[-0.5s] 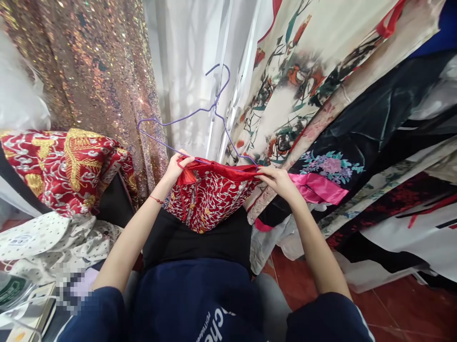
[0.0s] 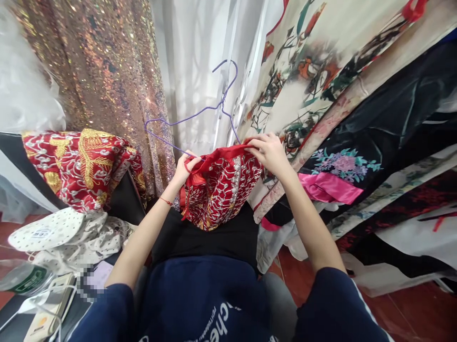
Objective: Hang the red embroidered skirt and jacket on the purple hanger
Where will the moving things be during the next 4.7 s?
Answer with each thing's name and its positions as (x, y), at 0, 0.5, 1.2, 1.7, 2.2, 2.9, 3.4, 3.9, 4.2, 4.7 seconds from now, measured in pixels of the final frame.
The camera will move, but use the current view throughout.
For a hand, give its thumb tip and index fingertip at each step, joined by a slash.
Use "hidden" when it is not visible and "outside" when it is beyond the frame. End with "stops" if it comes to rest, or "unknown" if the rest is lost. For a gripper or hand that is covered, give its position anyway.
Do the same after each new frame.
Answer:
purple wire hanger: (207, 123) (209, 123) (210, 122) (212, 124) (213, 125) (217, 127) (222, 126) (222, 126) (222, 123) (224, 123)
left hand: (201, 159)/(196, 161) (194, 155)/(190, 154) (180, 178)/(172, 170) unknown
right hand: (247, 147)/(246, 150) (239, 150)/(240, 150) (235, 151)/(235, 153) (249, 150)/(247, 153) (244, 151)/(244, 152) (247, 153)/(246, 151) (270, 141)/(265, 142) (271, 148)/(265, 149) (263, 156)/(265, 149) (212, 159)/(209, 163)

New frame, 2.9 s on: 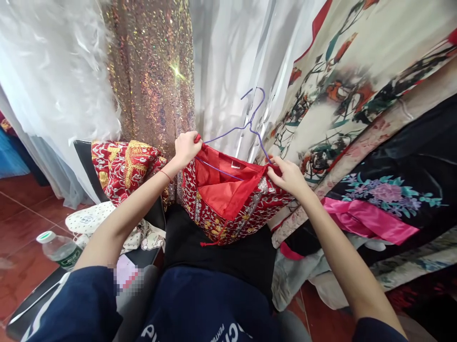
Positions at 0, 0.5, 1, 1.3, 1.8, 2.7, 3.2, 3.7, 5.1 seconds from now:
red embroidered skirt: (227, 198) (232, 194) (233, 195) (231, 192) (233, 195) (231, 191) (232, 192) (233, 191) (239, 184)
purple wire hanger: (239, 143) (244, 142) (244, 142) (244, 139) (246, 139) (249, 135) stops
left hand: (199, 141)/(198, 145) (194, 139)/(195, 140) (208, 139)/(205, 139) (198, 130)/(197, 138) (194, 134)/(200, 139) (203, 150)/(203, 152) (210, 149)/(209, 148) (210, 149)/(208, 150) (204, 203)/(207, 200)
right hand: (268, 169)/(267, 167) (293, 159)/(288, 159) (295, 166)/(287, 166) (285, 173)/(288, 166) (232, 171)/(229, 175) (218, 152)/(209, 156) (212, 114)/(215, 105) (220, 172)/(218, 178) (204, 193)/(206, 200)

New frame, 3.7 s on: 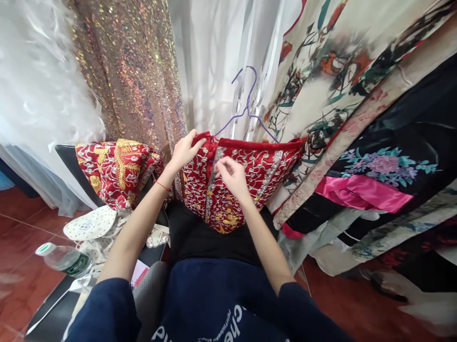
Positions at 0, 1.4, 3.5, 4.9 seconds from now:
red embroidered skirt: (232, 181) (237, 173) (231, 171) (236, 169)
left hand: (203, 140)/(201, 141) (204, 196)/(206, 193) (215, 130)/(210, 134) (191, 177)/(181, 172)
right hand: (217, 163)/(215, 169) (203, 187)/(205, 193) (279, 137)/(280, 140) (205, 172)/(200, 175)

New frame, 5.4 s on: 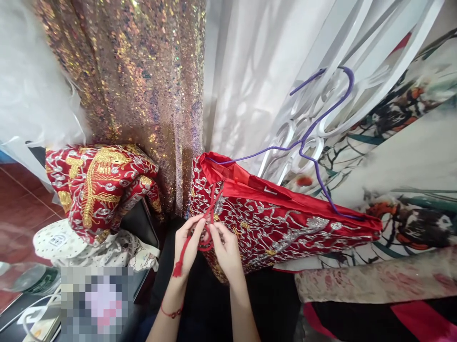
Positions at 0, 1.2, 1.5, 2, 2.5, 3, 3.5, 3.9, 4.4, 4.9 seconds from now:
red embroidered skirt: (261, 223) (261, 218) (261, 226) (263, 227) (269, 219) (266, 222) (255, 226) (260, 223) (261, 222) (245, 218)
left hand: (204, 219)/(205, 216) (211, 216)/(205, 224) (202, 222)/(200, 228) (201, 225)/(199, 229) (214, 221)/(210, 225) (202, 206)/(201, 201) (183, 176)/(179, 182) (198, 189)/(197, 180) (213, 186)/(215, 192) (207, 167)/(212, 170)
right hand: (211, 224)/(204, 233) (215, 234)/(218, 251) (215, 200)/(210, 201) (204, 211)/(202, 220) (216, 221)/(215, 207) (221, 218)/(221, 211) (270, 204)/(262, 210) (229, 203)/(230, 195) (224, 197)/(222, 199) (244, 188)/(242, 191)

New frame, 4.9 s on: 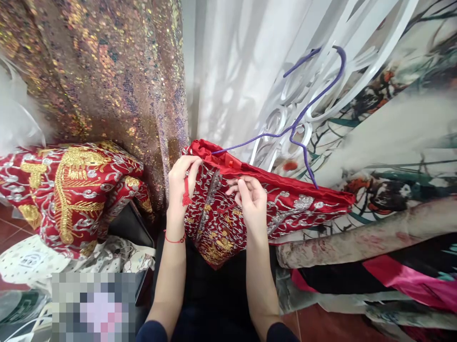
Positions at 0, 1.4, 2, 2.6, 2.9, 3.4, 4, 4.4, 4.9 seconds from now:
red embroidered skirt: (243, 209) (254, 201) (259, 212) (254, 209) (251, 210) (248, 209) (255, 212) (253, 205) (254, 210)
left hand: (199, 162)/(204, 165) (197, 171)/(201, 172) (222, 186)/(220, 190) (225, 201)/(219, 198) (219, 195)/(218, 194) (188, 169)/(185, 173) (187, 156)/(185, 157) (186, 148)/(184, 149) (203, 164)/(209, 155)
right hand: (238, 181)/(236, 183) (239, 156)/(235, 170) (237, 198)/(231, 201) (224, 191)/(215, 193) (218, 191)/(215, 189) (240, 177)/(234, 180) (250, 187)/(244, 188) (250, 183)/(246, 186) (254, 192)/(249, 182)

